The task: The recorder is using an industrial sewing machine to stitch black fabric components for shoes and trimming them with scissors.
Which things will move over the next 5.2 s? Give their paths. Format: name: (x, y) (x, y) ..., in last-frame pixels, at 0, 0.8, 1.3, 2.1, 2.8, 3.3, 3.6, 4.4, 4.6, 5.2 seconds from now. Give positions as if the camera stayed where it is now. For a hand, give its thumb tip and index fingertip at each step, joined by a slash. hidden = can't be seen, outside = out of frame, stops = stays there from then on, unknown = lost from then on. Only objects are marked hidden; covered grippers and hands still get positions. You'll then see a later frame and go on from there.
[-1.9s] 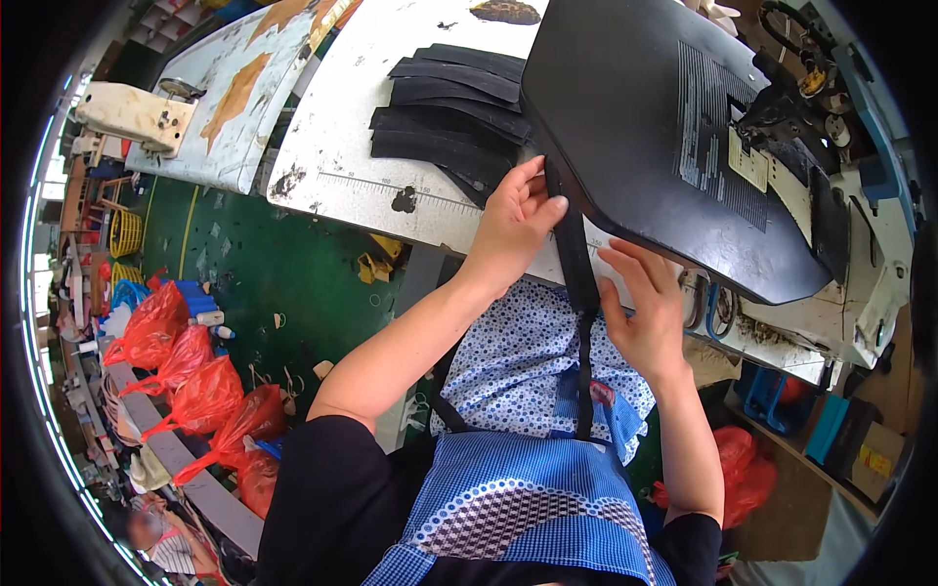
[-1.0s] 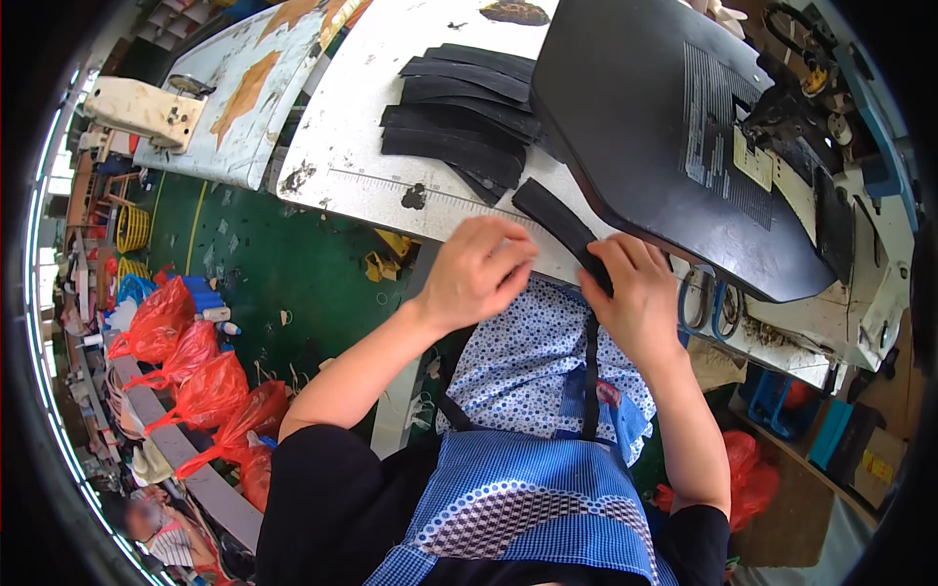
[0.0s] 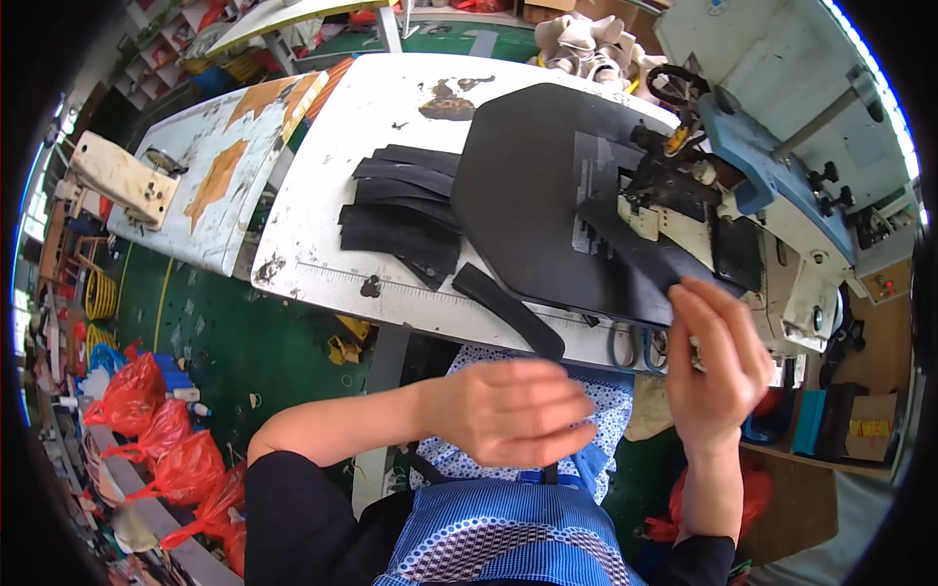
black fabric strip: (655, 259) (647, 286) (634, 289) (633, 257) (631, 200) (622, 164) (617, 149) (596, 123) (586, 110) (499, 135)
left hand: (563, 418)/(593, 419) (624, 320)/(623, 221) (624, 296)/(626, 220) (606, 287)/(622, 222) (607, 246)/(614, 212) (603, 213)/(610, 188) (602, 202)/(606, 176) (594, 190)/(612, 189) (594, 188)/(614, 186) (602, 198)/(614, 187)
right hand: (679, 311)/(682, 293) (649, 339)/(657, 300) (632, 360)/(635, 310) (594, 352)/(631, 300) (597, 309)/(628, 261) (579, 313)/(618, 245) (562, 323)/(611, 234) unknown

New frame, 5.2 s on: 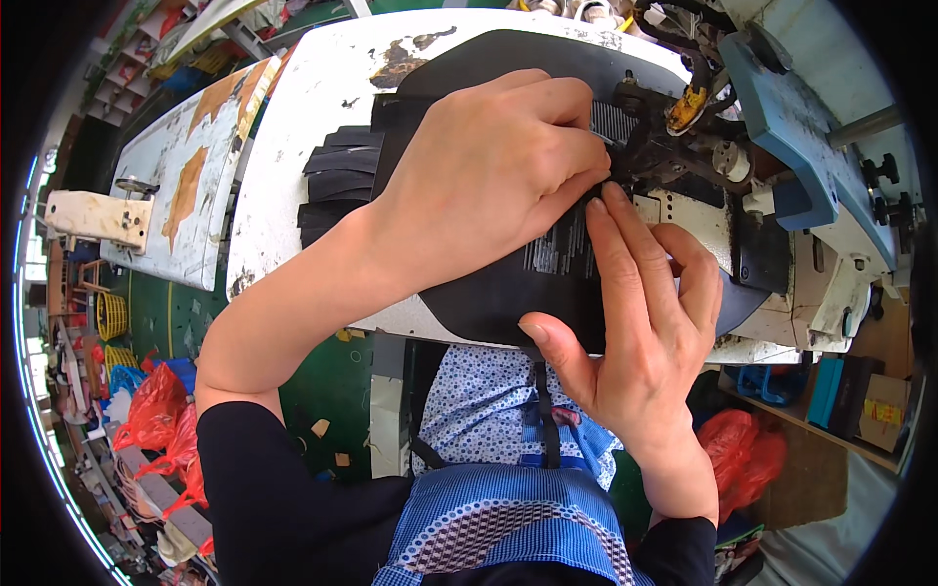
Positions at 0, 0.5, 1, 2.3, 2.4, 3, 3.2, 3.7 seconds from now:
black fabric strip: (425, 114) (591, 124) (572, 280) (622, 277) (621, 279) (623, 238) (620, 217) (615, 176)
left hand: (578, 175)/(593, 160) (569, 129)/(567, 113) (523, 218)/(554, 191) (587, 238)/(598, 210) (587, 239)/(598, 210) (595, 252)/(596, 207) (592, 254)/(596, 206) (588, 226)/(591, 177)
right hand: (523, 310)/(607, 211) (534, 302)/(607, 208) (597, 365)/(576, 298) (620, 351)/(617, 320) (619, 351)/(618, 318) (601, 358)/(622, 311) (599, 345)/(621, 300) (595, 316)/(621, 263)

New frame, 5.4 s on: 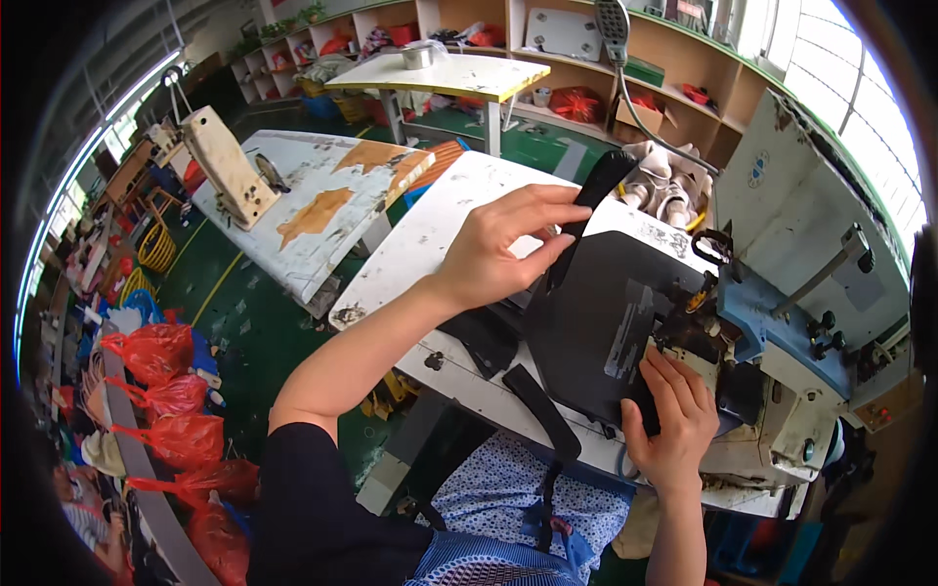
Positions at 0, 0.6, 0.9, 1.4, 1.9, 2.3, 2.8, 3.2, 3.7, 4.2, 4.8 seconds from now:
black fabric strip: (580, 212) (514, 364) hidden hidden hidden hidden hidden hidden hidden hidden hidden
black fabric strip: (544, 409) (544, 409) (544, 409) (544, 409) (536, 406) (561, 439) (645, 411) (660, 409) (647, 410) (646, 393) (654, 359)
left hand: (564, 237)/(585, 210) (501, 378)/(512, 350) (590, 394)/(596, 381) (492, 366)/(499, 355) (522, 453)/(537, 440) (545, 483)/(571, 461) (624, 412)/(636, 357) (638, 402)/(647, 353) (638, 391)/(649, 349) (627, 400)/(645, 352) (626, 386)/(642, 349)
right hand: (626, 402)/(646, 366) (640, 445)/(641, 431) (627, 485)/(628, 476) (578, 572)/(574, 567) (570, 435)/(573, 429) (628, 461)/(657, 447) (646, 458)/(661, 441) (660, 443)/(674, 436) (632, 467)/(643, 437) (612, 466)/(633, 434) (608, 443)/(637, 409)

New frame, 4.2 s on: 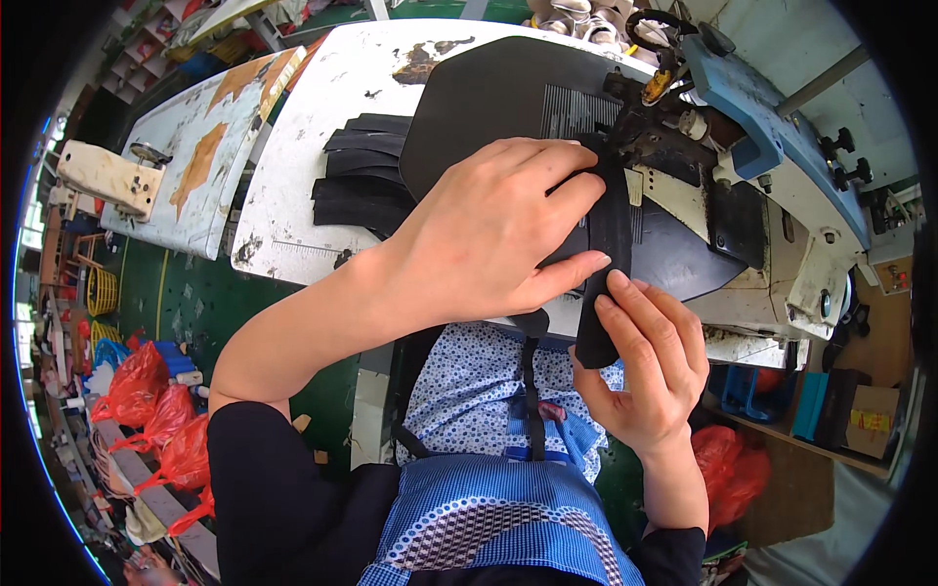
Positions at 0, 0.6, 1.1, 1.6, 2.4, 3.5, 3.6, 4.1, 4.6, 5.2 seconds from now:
black fabric strip: (610, 242) (609, 190) (601, 139) (594, 116) (586, 84) (459, 99) (454, 104) (562, 124) (583, 224) (716, 231)
left hand: (585, 254)/(594, 183) (578, 235)/(589, 180) (568, 191)/(582, 152) (569, 179)/(585, 142) (563, 156)/(583, 148) (573, 172)/(594, 159) (575, 167)/(595, 155) (532, 148)/(549, 135) (517, 196)/(547, 185) (517, 195)/(545, 169)
right hand: (587, 347)/(605, 301) (573, 317)/(601, 265) (549, 290)/(593, 218) (521, 307)/(589, 207) (503, 305)/(587, 193) (539, 275)/(608, 198) (542, 271)/(608, 198) (548, 270)/(599, 201) (639, 301)/(641, 274) (722, 276)/(724, 263)

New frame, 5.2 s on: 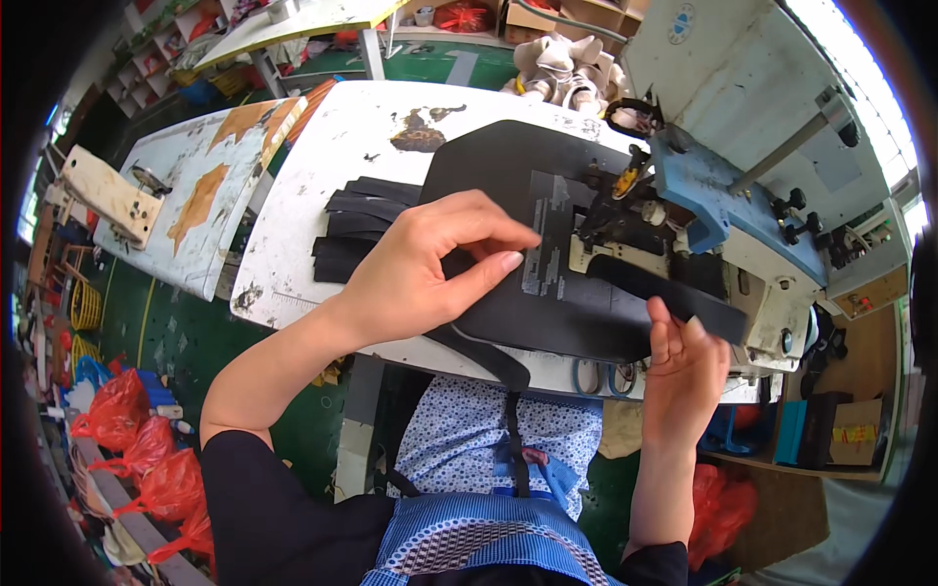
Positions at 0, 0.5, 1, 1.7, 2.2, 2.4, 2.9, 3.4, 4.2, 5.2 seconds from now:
black fabric strip: (670, 294) (605, 309) (595, 305) (599, 309) (589, 304) (591, 305) (590, 292) (586, 266) (579, 221) (567, 147)
left hand: (508, 268)/(532, 247) (542, 336)/(551, 271) (576, 340)/(571, 254) (583, 343)/(576, 255) (582, 336)/(573, 264) (581, 329)/(574, 262) (565, 308)/(570, 253) (564, 305)/(569, 249) (561, 267)/(566, 216) (550, 157)/(567, 130)
right hand: (681, 326)/(683, 315) (596, 322)/(599, 305) (608, 320)/(607, 304) (615, 325)/(613, 300) (603, 349)/(600, 313) (600, 360)/(595, 324) (562, 386)/(591, 333) (559, 366)/(591, 317) (553, 337)/(587, 285) (556, 326)/(585, 271)

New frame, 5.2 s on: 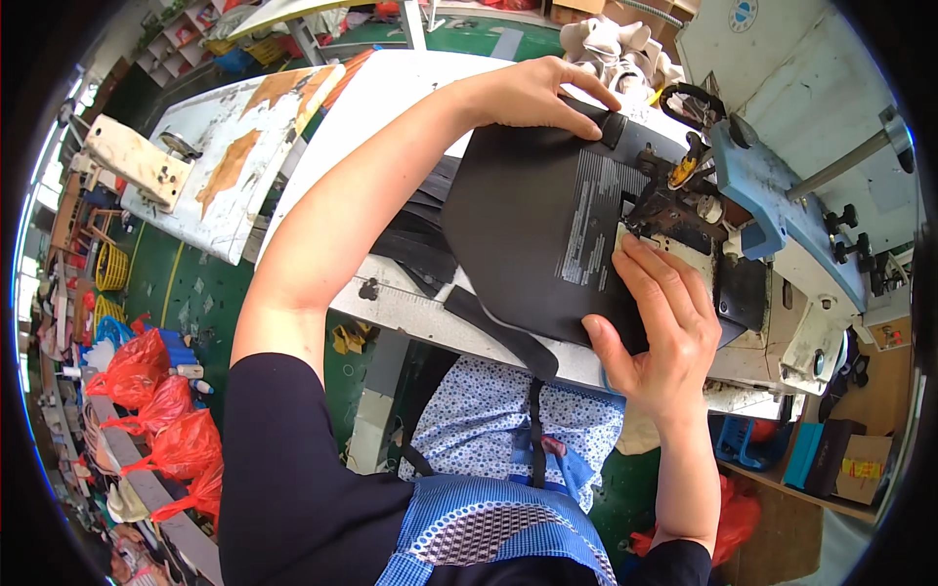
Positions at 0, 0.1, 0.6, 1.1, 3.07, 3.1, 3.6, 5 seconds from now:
black fabric strip: (503, 331) (503, 331) (503, 331) (503, 331) (639, 313) (637, 314) (625, 308) (617, 191)
left hand: (593, 137)/(611, 112) (589, 135)/(611, 112) (481, 38)/(487, 40) (561, 310)/(563, 294) (614, 333)/(616, 246) (615, 334)/(617, 246) (605, 313)/(618, 245) (591, 248)/(607, 219)
right hand: (588, 316)/(624, 260) (588, 311)/(622, 257) (569, 454)/(581, 440) (559, 393)/(561, 374) (642, 380)/(652, 364) (637, 385)/(645, 365) (618, 401)/(613, 364) (567, 335)/(613, 276)

